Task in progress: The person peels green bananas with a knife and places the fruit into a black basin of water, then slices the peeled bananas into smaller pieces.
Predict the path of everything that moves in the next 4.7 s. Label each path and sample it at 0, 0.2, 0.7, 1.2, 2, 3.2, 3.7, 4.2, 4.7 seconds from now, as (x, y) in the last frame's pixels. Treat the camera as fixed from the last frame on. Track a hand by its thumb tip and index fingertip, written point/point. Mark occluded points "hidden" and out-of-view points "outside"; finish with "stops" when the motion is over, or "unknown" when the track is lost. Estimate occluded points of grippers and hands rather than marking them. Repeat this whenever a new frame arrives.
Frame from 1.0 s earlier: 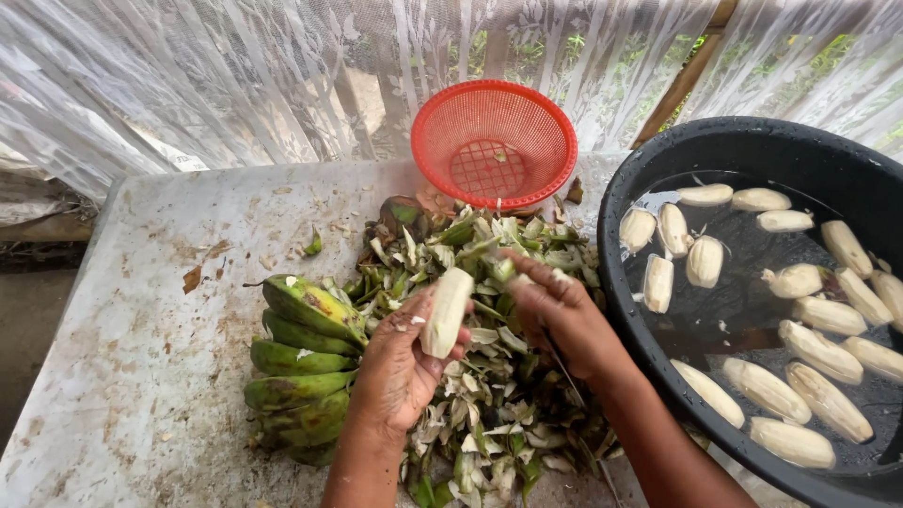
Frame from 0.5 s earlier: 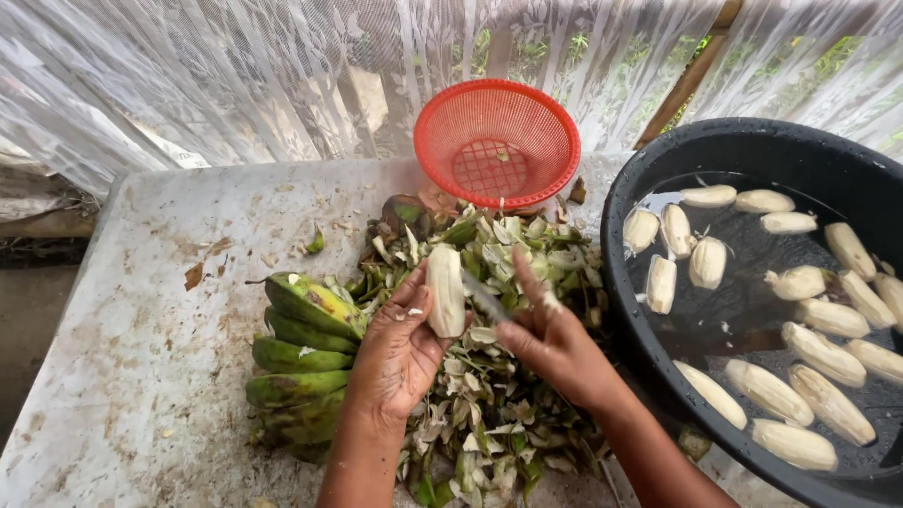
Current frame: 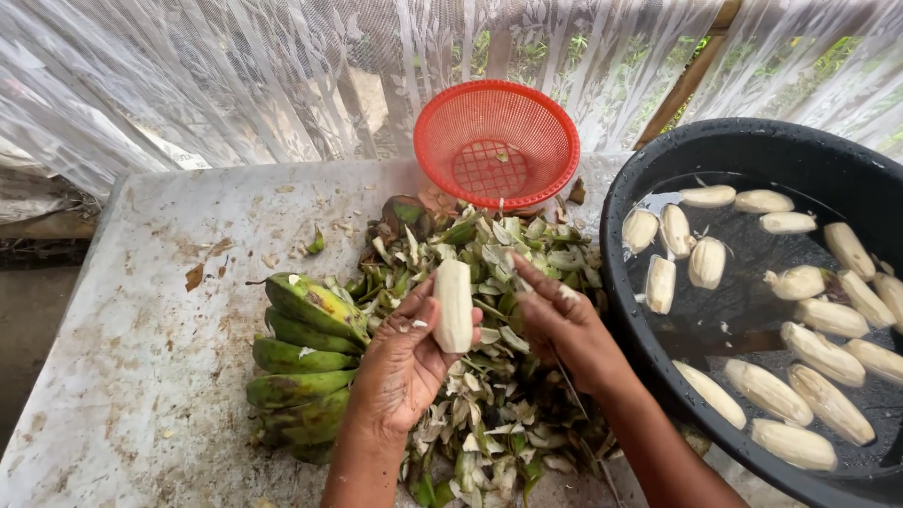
peeled banana: (453, 306) (435, 298) (448, 300) (449, 294) (457, 295) (455, 299) (458, 301) (463, 307) (452, 301)
small kitchen knife: (547, 339) (525, 299) (498, 279) (471, 349) (494, 313) (468, 348) (487, 305) (502, 282) (475, 346)
left hand: (426, 306)/(440, 273) (412, 282)/(438, 257) (433, 279)/(453, 261) (432, 276)/(454, 256) (435, 276)/(453, 256) (435, 277)/(465, 261) (441, 276)/(478, 265) (444, 283)/(470, 272) (428, 276)/(463, 264)
right hand: (523, 301)/(510, 256) (525, 314)/(495, 291) (503, 296)/(514, 280) (476, 357)/(482, 352) (504, 331)/(504, 334) (475, 361)/(484, 353) (492, 322)/(491, 302) (514, 302)/(524, 302) (481, 359)/(491, 358)

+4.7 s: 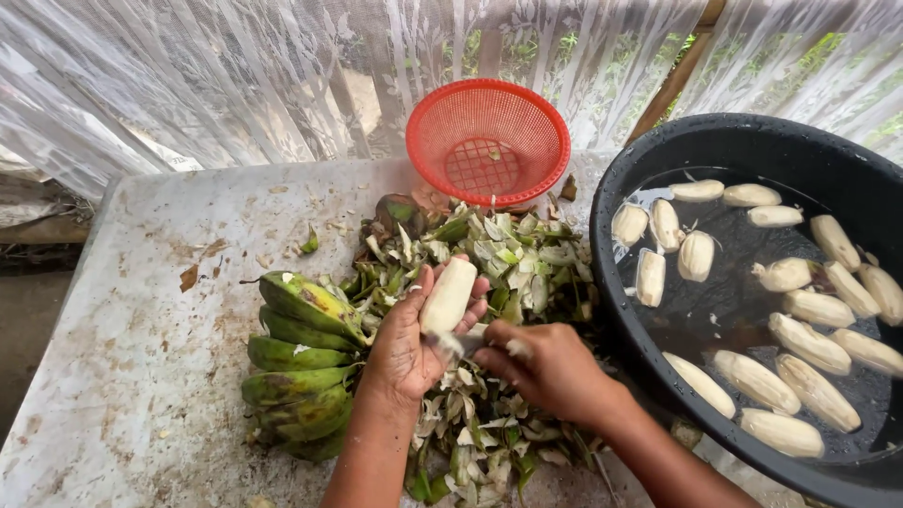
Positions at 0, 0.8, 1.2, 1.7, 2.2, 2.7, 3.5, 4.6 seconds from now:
small kitchen knife: (473, 343) (497, 280) (483, 310) (489, 328) (474, 348) (487, 311) (502, 288) (483, 311)
left hand: (425, 273)/(460, 261) (441, 278)/(466, 264) (439, 277)/(462, 261) (439, 271)/(459, 253) (443, 274)/(462, 256) (436, 273)/(457, 254) (448, 282)/(463, 260) (433, 270)/(453, 249)
right hand: (478, 356)/(488, 354) (503, 293)/(512, 301) (489, 326)/(493, 311) (494, 343)/(483, 335) (476, 356)/(483, 352) (493, 327)/(507, 323) (510, 303)/(512, 302) (488, 330)/(495, 319)

